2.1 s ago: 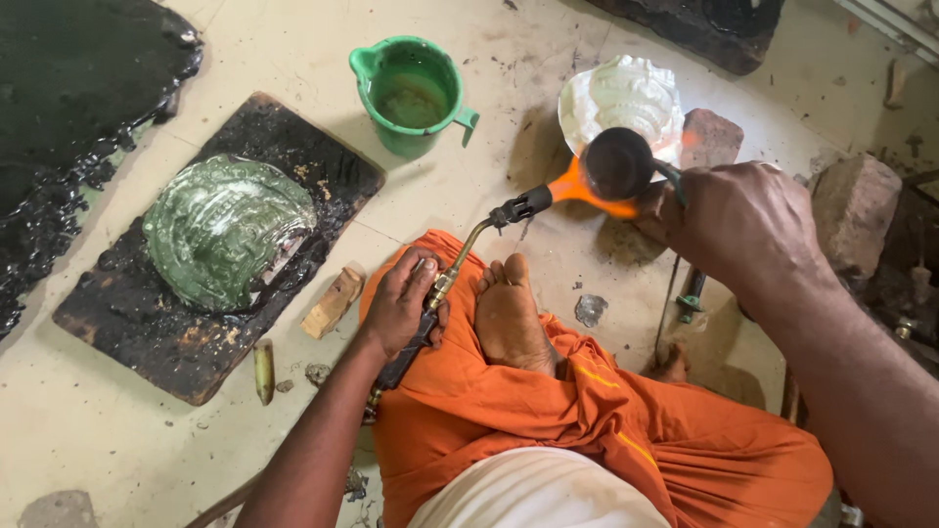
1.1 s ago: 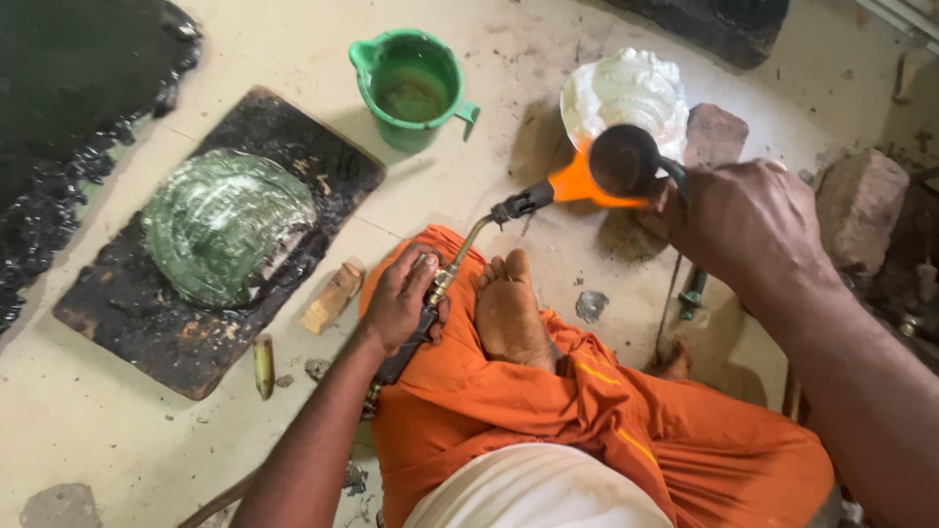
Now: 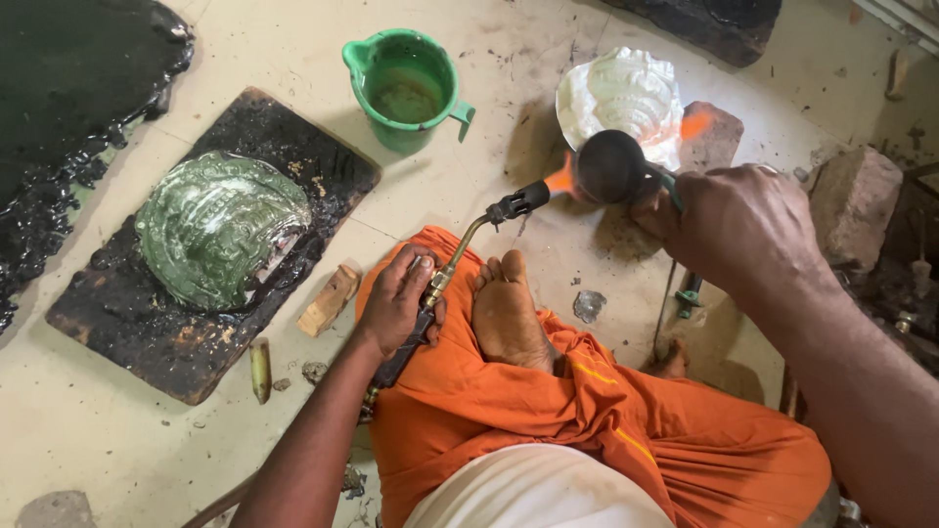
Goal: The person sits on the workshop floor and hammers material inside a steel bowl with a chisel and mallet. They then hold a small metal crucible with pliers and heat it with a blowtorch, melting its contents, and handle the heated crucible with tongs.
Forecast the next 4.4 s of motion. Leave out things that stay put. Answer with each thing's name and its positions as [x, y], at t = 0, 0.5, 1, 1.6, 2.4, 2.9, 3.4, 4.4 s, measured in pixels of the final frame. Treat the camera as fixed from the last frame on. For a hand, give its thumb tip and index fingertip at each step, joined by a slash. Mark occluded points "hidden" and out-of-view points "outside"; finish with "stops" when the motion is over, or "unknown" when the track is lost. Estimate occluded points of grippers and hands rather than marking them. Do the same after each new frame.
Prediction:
brass gas blowtorch: [448, 270] [447, 270] [446, 270] [445, 273] [446, 271] [441, 273] [423, 281] [402, 281]
green-handled pliers: [663, 180] [662, 181] [664, 184] [662, 172] [662, 185] [703, 228] [681, 331] [658, 340]
small dark steel cup: [609, 167] [608, 168] [610, 171] [609, 164] [608, 173] [645, 205] [646, 313] [622, 312]
left hand: [430, 259]/[439, 268] [430, 260]/[439, 269] [430, 260]/[439, 268] [429, 259]/[440, 271] [427, 258]/[439, 272] [407, 257]/[426, 274] [399, 270]/[406, 274] [377, 268]/[385, 281]
right hand: [643, 200]/[694, 222] [643, 196]/[694, 225] [639, 203]/[690, 228] [650, 199]/[693, 229] [646, 203]/[689, 226] [694, 246]/[723, 261] [680, 347]/[692, 355] [657, 352]/[668, 362]

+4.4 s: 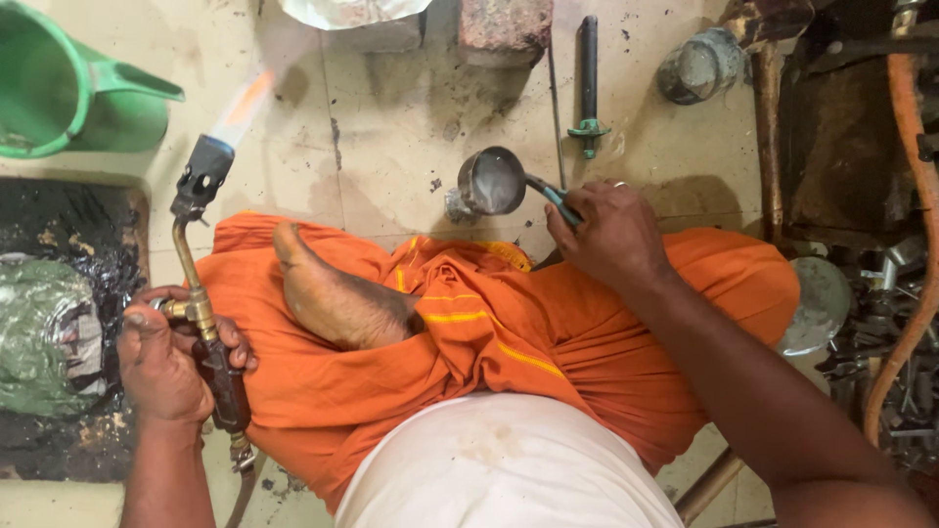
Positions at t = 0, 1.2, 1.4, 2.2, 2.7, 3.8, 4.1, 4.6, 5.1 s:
green-handled pliers: [549, 194] [578, 169] [585, 164] [795, 85] [783, 91] [791, 85] [777, 95] [708, 119] [764, 97]
small dark steel cup: [491, 182] [531, 159] [536, 152] [776, 24] [772, 30] [789, 8] [767, 31] [686, 58] [789, 8]
left hand: [133, 307]/[183, 302] [145, 302]/[194, 294] [147, 301]/[197, 292] [150, 301]/[198, 305] [146, 300]/[199, 306] [141, 301]/[198, 308] stops
right hand: [551, 210]/[571, 215] [580, 204]/[604, 154] [580, 199]/[603, 162] [754, 121]/[831, 70] [741, 140]/[831, 63] [749, 134]/[844, 57] [730, 134]/[825, 60] [665, 160]/[729, 115] [697, 130]/[780, 111]

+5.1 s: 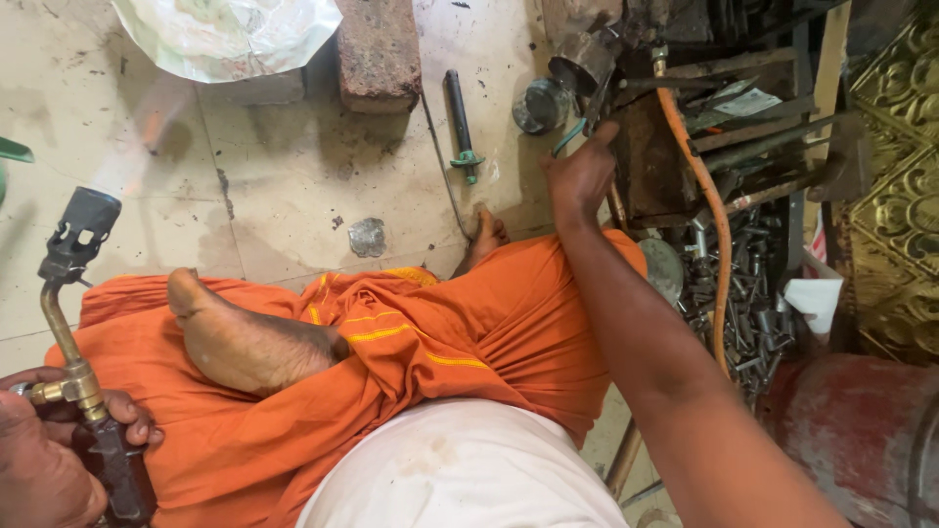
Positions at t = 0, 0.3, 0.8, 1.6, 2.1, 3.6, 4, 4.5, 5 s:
brass gas blowtorch: [76, 364] [86, 361] [90, 360] [90, 360] [96, 360] [96, 361] [93, 363] stops
green-handled pliers: [581, 126] [589, 125] [598, 121] [598, 119] [587, 135] [590, 136] [580, 134] [450, 194] [428, 206]
small dark steel cup: [581, 63] [584, 65] [594, 62] [594, 63] [586, 79] [591, 90] [581, 80] [413, 162] [393, 171]
left hand: outside/[67, 396] outside/[77, 392] outside/[87, 394] outside/[77, 393] [10, 403]/[87, 396] [4, 402]/[92, 394] [2, 401]/[87, 393] outside/[70, 374] outside/[69, 374]
right hand: [542, 155]/[593, 135] [551, 154]/[598, 133] [559, 153]/[598, 135] [566, 154]/[607, 134] [557, 158]/[576, 149] [551, 149]/[582, 150] [544, 148]/[577, 148] [439, 209]/[447, 215] [433, 195]/[442, 231]

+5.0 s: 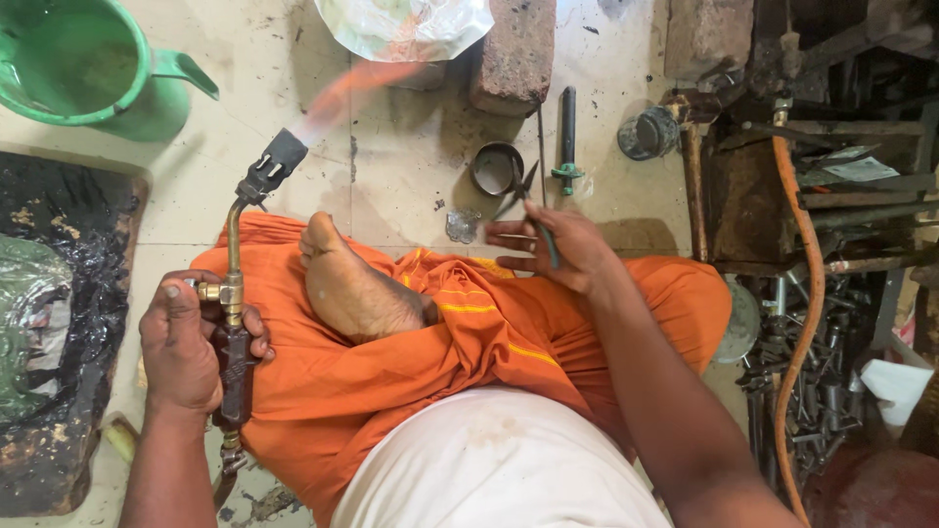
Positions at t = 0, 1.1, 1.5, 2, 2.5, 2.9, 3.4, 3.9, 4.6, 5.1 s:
green-handled pliers: [528, 208] [708, 163] [694, 149] [693, 157] [682, 199] [657, 165] [637, 163] [612, 145] [580, 162] [564, 171]
grey-crusted metal crucible: [647, 133] [647, 133] [647, 133] [644, 145] [641, 161] [602, 134] [581, 151] [561, 123] [537, 131] [526, 132]
left hand: [170, 282]/[213, 286] [170, 288]/[207, 303] [168, 290]/[208, 305] [169, 291]/[210, 308] [167, 291]/[210, 306] [171, 292]/[211, 303] [174, 284]/[214, 292] [173, 283]/[215, 286] stops
right hand: [535, 199]/[537, 233] [694, 184]/[718, 193] [686, 170]/[708, 166] [673, 174]/[700, 163] [675, 193]/[680, 210] [653, 173]/[664, 178] [623, 182]/[643, 162] [601, 174]/[617, 166] [561, 194]/[589, 177] [545, 195]/[568, 182]

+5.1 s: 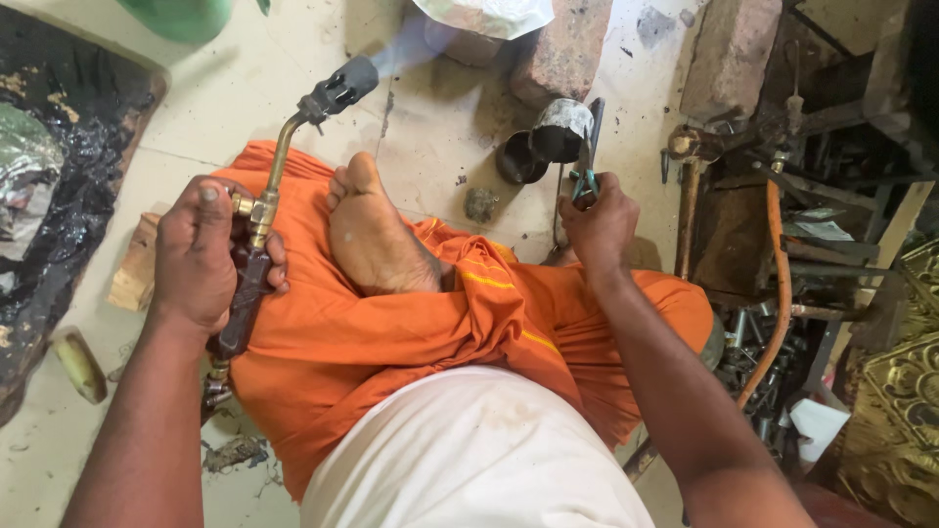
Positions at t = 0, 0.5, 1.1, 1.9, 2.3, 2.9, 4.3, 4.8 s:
brass gas blowtorch: [268, 197] [271, 192] [270, 190] [266, 197] [258, 201] [229, 215] [270, 200] [267, 202]
green-handled pliers: [587, 176] [584, 174] [589, 173] [595, 185] [633, 209] [670, 236] [605, 187] [627, 183]
grey-crusted metal crucible: [562, 131] [564, 123] [570, 121] [573, 146] [633, 156] [642, 201] [587, 126] [611, 137]
left hand: [210, 181]/[245, 202] [215, 181]/[249, 202] [216, 177]/[248, 203] [212, 181]/[245, 199] [208, 189]/[234, 216] [174, 208]/[210, 239] [217, 190]/[246, 211] [214, 190]/[244, 210]
right hand: [564, 196]/[588, 187] [563, 196]/[588, 188] [568, 196]/[592, 191] [568, 200]/[579, 203] [635, 195]/[626, 195] [650, 245]/[660, 241] [589, 208]/[617, 186] [607, 190]/[615, 187]

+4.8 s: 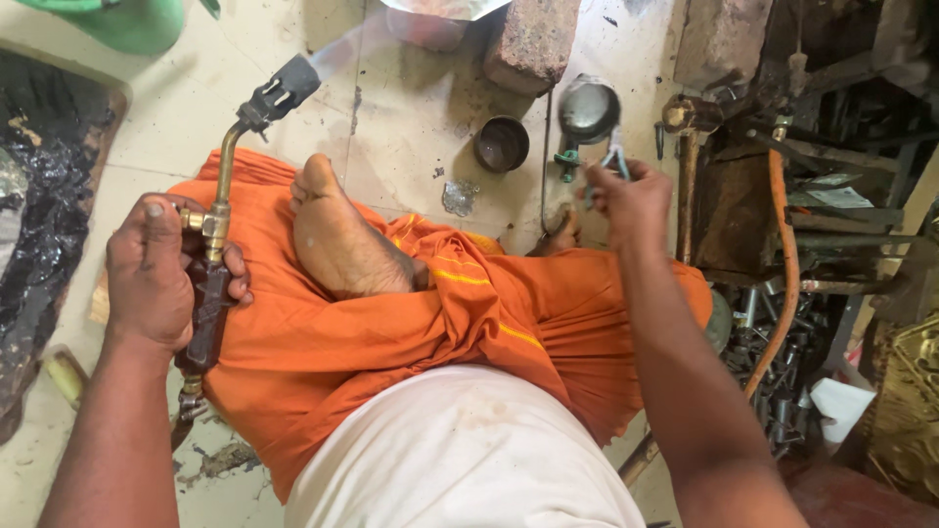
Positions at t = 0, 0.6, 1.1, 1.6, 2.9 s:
brass gas blowtorch: [220, 207] [210, 217] [211, 211] [302, 65] [522, 61]
green-handled pliers: [613, 158] [646, 101] [676, 141] [595, 175] [613, 183]
grey-crusted metal crucible: [588, 110] [642, 73] [640, 89] stops
left hand: [153, 200]/[198, 217] [148, 205]/[187, 230] [152, 207]/[191, 220] [305, 43]/[302, 58] [600, 229]/[561, 192]
right hand: [591, 168]/[601, 164] [654, 98]/[643, 96] [675, 147]/[659, 142] [603, 183]/[591, 183] [614, 187]/[615, 182]

